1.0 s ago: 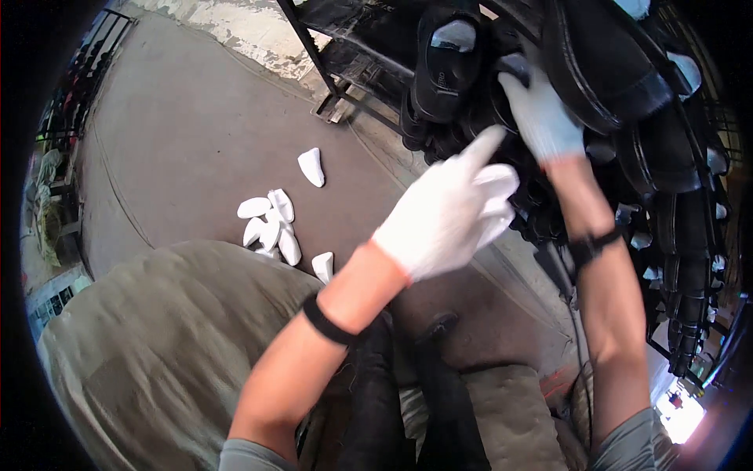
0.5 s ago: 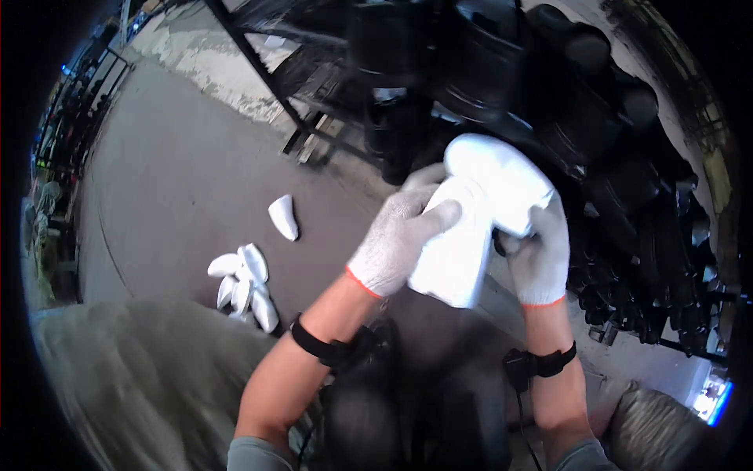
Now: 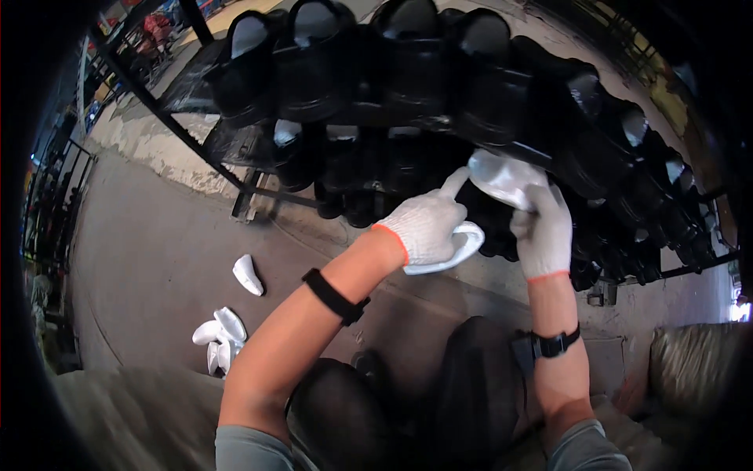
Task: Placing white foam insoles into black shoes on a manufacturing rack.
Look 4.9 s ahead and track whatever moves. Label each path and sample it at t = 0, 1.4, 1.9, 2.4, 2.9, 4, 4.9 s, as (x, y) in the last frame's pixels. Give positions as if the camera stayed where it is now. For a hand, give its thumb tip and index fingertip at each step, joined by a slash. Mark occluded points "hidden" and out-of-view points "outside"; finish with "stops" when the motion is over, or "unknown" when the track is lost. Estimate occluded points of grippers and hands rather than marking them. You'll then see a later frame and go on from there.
left hand: (456, 237)/(446, 226) (550, 243)/(544, 227) (562, 292)/(583, 278) unknown
right hand: (535, 183)/(525, 178) (537, 171)/(535, 160) (582, 339)/(586, 328) unknown

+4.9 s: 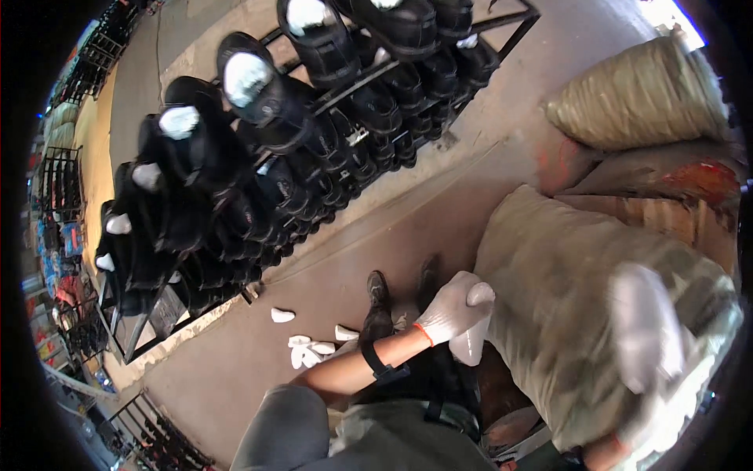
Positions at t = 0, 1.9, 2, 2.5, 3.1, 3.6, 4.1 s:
white foam shoe insert: (641, 320) (506, 127) (502, 122) hidden hidden hidden hidden
left hand: (487, 303)/(481, 288) (482, 126)/(485, 130) (485, 129)/(483, 129) (481, 141)/(477, 136) (433, 290)/(436, 285) (372, 336)/(370, 330) (217, 326)/(230, 326)
right hand: (643, 301)/(669, 272) (509, 139)/(509, 129) (510, 129)/(509, 121) (464, 105)/(460, 99) (492, 249)/(495, 247) (479, 254)/(476, 249) (425, 96)/(394, 100)

